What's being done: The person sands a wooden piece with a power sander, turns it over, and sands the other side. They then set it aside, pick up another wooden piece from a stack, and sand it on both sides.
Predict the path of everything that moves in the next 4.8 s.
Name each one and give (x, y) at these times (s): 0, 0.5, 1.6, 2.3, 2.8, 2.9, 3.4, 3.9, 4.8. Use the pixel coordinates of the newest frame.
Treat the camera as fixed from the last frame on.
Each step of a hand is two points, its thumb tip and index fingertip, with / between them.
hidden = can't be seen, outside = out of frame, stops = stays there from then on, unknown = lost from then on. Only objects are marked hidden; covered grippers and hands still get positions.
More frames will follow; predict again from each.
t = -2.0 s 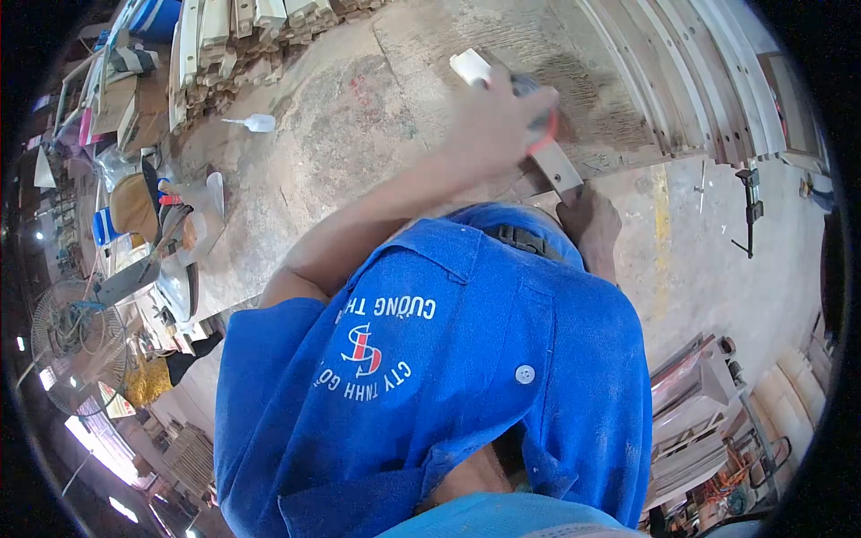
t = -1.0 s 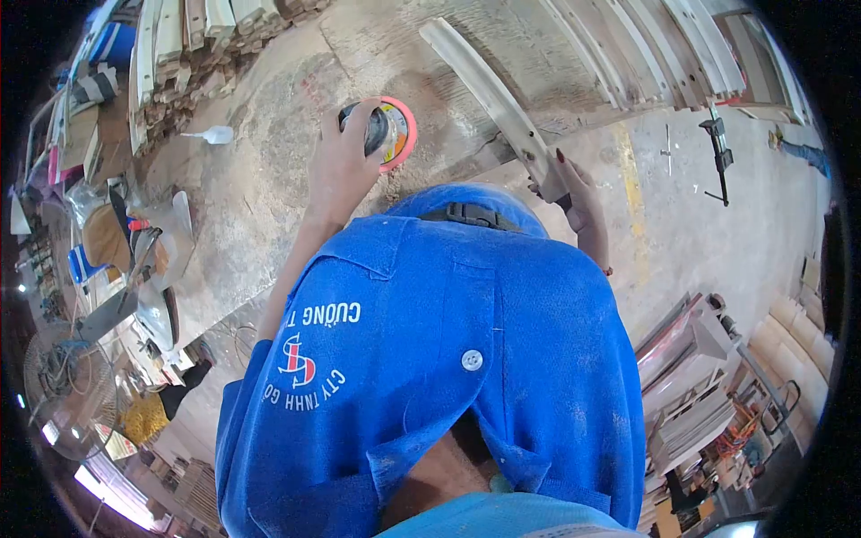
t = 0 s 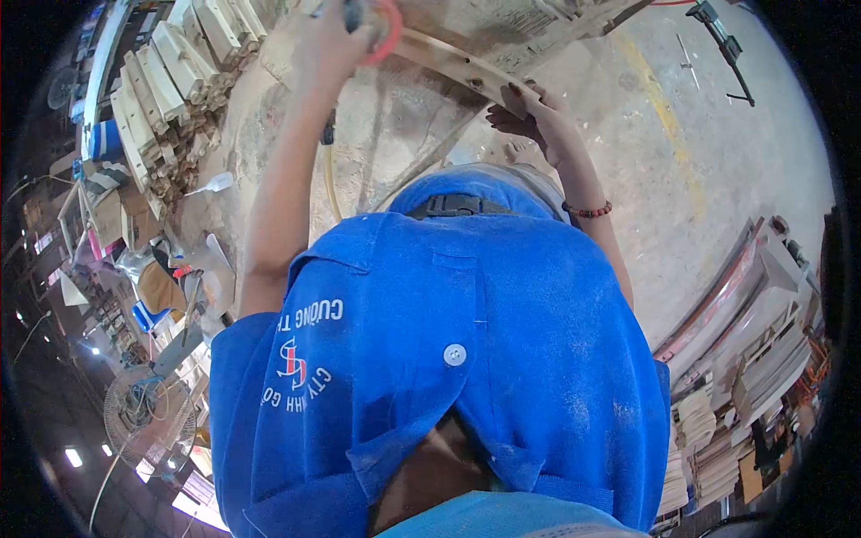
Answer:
power sander with red-orange pad: (367, 24) (357, 18) (415, 27) (391, 60) (348, 51) (345, 56) (366, 52) (329, 13) (273, 120)
curved pale wooden slat with holes: (444, 61) (438, 58) (456, 65) (440, 56) (430, 54) (431, 54) (430, 55) (428, 62) (473, 3)
left hand: (373, 22)/(362, 5) (372, 16)/outside (419, 41)/(416, 5) (394, 69)/(385, 27) (353, 64)/(342, 26) (345, 62)/(332, 28) (375, 66)/(365, 33) (334, 15)/outside (280, 124)/(249, 112)
right hand: (514, 84)/(501, 90) (503, 86)/(501, 87) (505, 82)/(502, 88) (506, 84)/(508, 89) (514, 86)/(510, 89) (515, 87)/(511, 90) (513, 83)/(510, 89) (519, 86)/(514, 88) outside

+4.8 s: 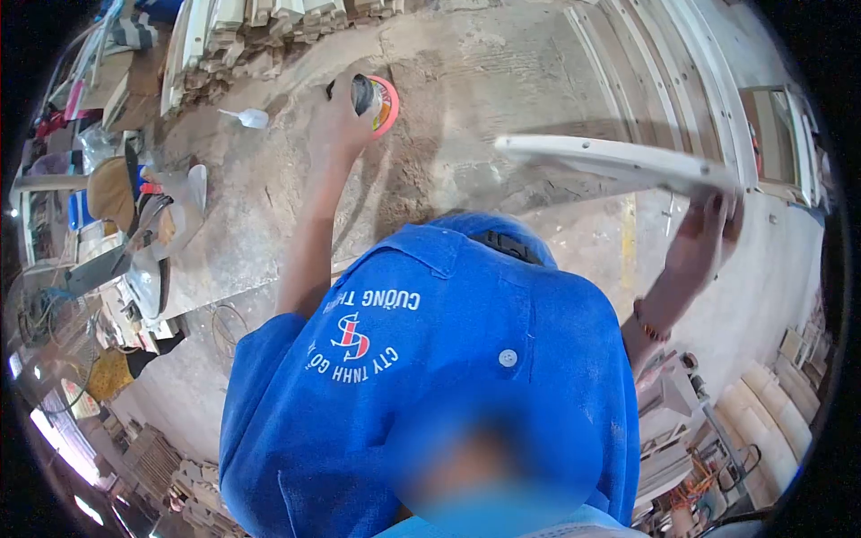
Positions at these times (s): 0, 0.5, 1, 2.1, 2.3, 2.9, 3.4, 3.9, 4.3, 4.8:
power sander with red-orange pad: (370, 101) (369, 103) (446, 104) (534, 119) (536, 118) (534, 119) (530, 122) (540, 126) (484, 115) (499, 142)
curved pale wooden slat with holes: (622, 160) (518, 123) (511, 160) (516, 172) (517, 171) stops
left hand: (374, 109)/(352, 75) (372, 106)/(353, 72) (447, 109)/(443, 72) (530, 117)/(543, 89) (535, 113)/(549, 86) (536, 113)/(546, 84) (530, 116)/(539, 85) (544, 127)/(549, 98) (483, 113)/(489, 75) (492, 156)/(509, 115)
right hand: (718, 194)/(723, 179) (533, 126)/(537, 135) (523, 231)/(553, 222) (531, 227)/(538, 220) stops

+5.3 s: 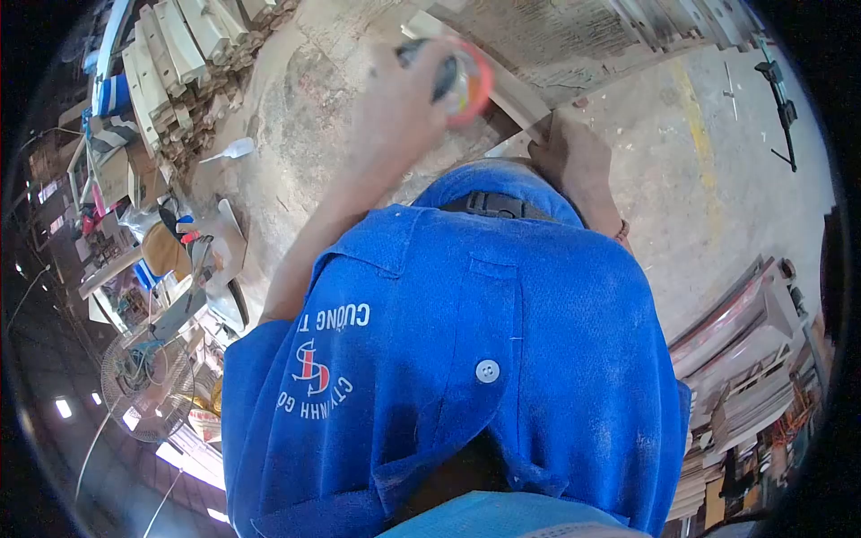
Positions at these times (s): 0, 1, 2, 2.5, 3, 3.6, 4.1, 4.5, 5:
power sander with red-orange pad: (453, 78) (406, 62) (391, 29) (386, 8) (404, 19) (291, 135) (296, 147) (300, 156) (305, 167)
curved pale wooden slat with holes: (498, 81) (493, 76) (490, 75) (485, 75) (486, 76) (476, 86) (432, 88) (416, 61) outside
left hand: (457, 93)/(449, 44) (405, 73)/(398, 29) (404, 34)/(386, 1) (398, 16)/outside (431, 29)/outside (290, 141)/(261, 124) (301, 178)/(270, 161) (302, 174)/(270, 156) (310, 174)/(278, 155)
right hand: (539, 141)/(547, 132) (537, 144)/(551, 137) (540, 142)/(555, 130) (537, 145)/(556, 128) (541, 143)/(553, 125) (525, 140)/(543, 135) (492, 114)/(484, 95) (497, 116)/(497, 69) outside

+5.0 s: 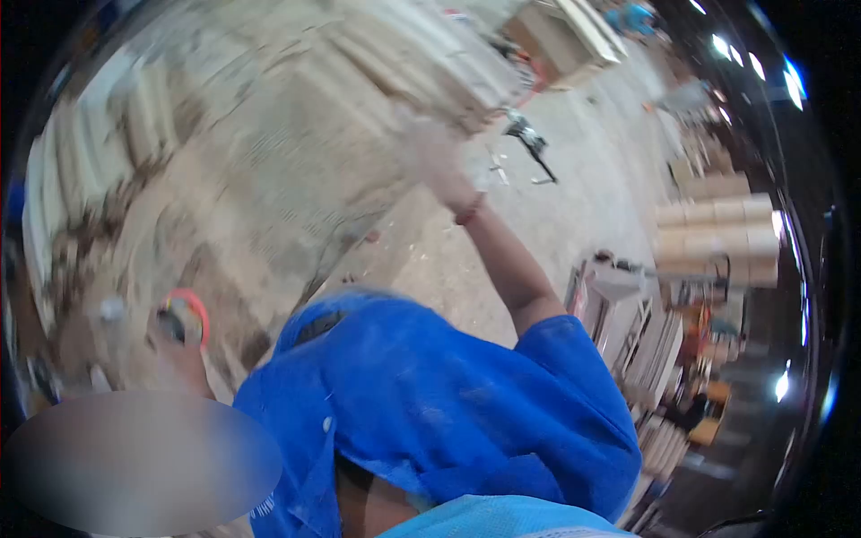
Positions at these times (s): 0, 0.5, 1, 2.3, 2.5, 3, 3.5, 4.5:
power sander with red-orange pad: (183, 319) (181, 321) (179, 322) (215, 256) (286, 246) (298, 240) (294, 242) (244, 224)
curved pale wooden slat with holes: (358, 102) (391, 130) stops
curved pale wooden slat with holes: hidden hidden hidden (287, 236) (302, 241) (309, 248) stops
left hand: (189, 325)/(158, 307) (185, 325)/(155, 307) (180, 328)/(150, 313) (222, 275)/(211, 234) (304, 264)/(307, 229) (312, 249)/(308, 223) (309, 261)/(312, 235) (247, 230)/(246, 194)
right hand: (391, 138)/(393, 113) (370, 139)/(388, 97) (390, 116)/(389, 97) (333, 294)/(345, 266) (354, 294)/(359, 282) (363, 296)/(368, 281) (364, 295)/(375, 287) (365, 303)/(370, 292)

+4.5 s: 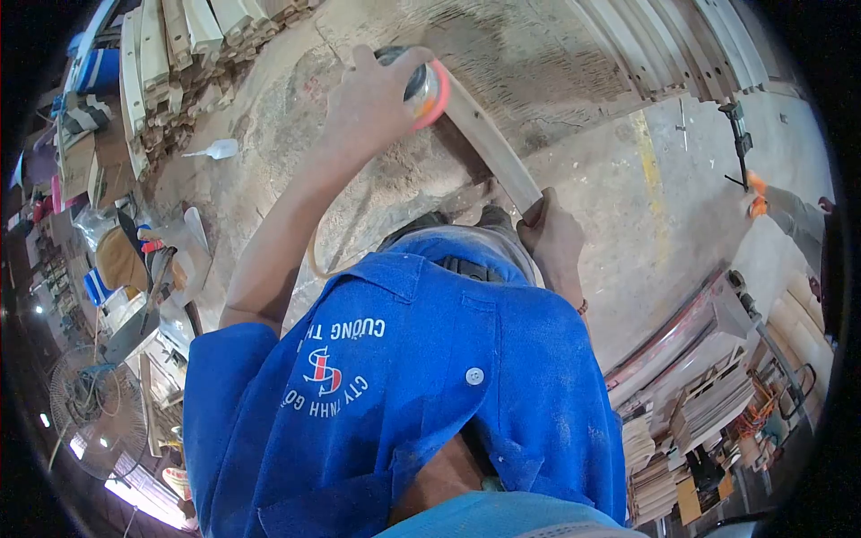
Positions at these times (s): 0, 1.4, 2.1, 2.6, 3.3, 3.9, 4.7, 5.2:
power sander with red-orange pad: (414, 85) (436, 103) (424, 89) (390, 82) (544, 178) (475, 109) (439, 125) (445, 122)
curved pale wooden slat with holes: (482, 132) (492, 137) (498, 134) (484, 107) (505, 126) (503, 132) (493, 128) (491, 126)
left hand: (416, 93)/(425, 51) (443, 122)/(437, 77) (427, 98)/(424, 57) (383, 87)/(374, 40) (532, 195)/(567, 179) (482, 129)/(486, 90) (437, 143)/(440, 91) (440, 136)/(445, 86)
right hand: (528, 218)/(538, 209) (535, 211)/(546, 207) (542, 209)/(554, 195) (527, 169)/(549, 151) (632, 182)/(561, 159) (576, 177)/(551, 160) (570, 168)/(561, 156) (566, 167)/(555, 154)

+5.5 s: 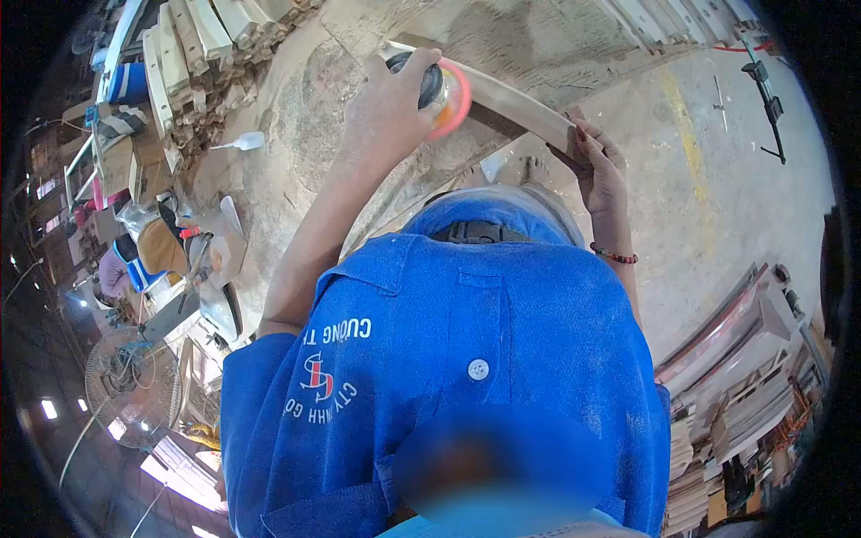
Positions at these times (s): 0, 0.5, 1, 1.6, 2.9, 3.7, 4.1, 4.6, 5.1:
power sander with red-orange pad: (433, 91) (367, 133) (348, 154) (351, 154) (532, 113) (408, 80) (325, 107) (346, 80) (341, 87)
curved pale wooden slat with holes: (496, 95) (495, 92) (486, 78) (472, 99) (465, 97) (470, 103) (453, 100) (459, 103) (460, 100)
left hand: (435, 104)/(428, 56) (363, 145)/(346, 89) (350, 165)/(320, 122) (359, 167)/(326, 131) (537, 144)/(550, 104) (432, 93)/(423, 61) (335, 108)/(319, 85) (351, 80)/(338, 58) (357, 91)/(341, 65)
right hand: (581, 132)/(571, 123) (583, 133)/(572, 119) (573, 131)/(563, 120) (553, 162)/(564, 117) (594, 107)/(549, 110) (565, 125)/(553, 125) (561, 127)/(552, 127) (550, 151)/(551, 130) (552, 149)/(553, 130)

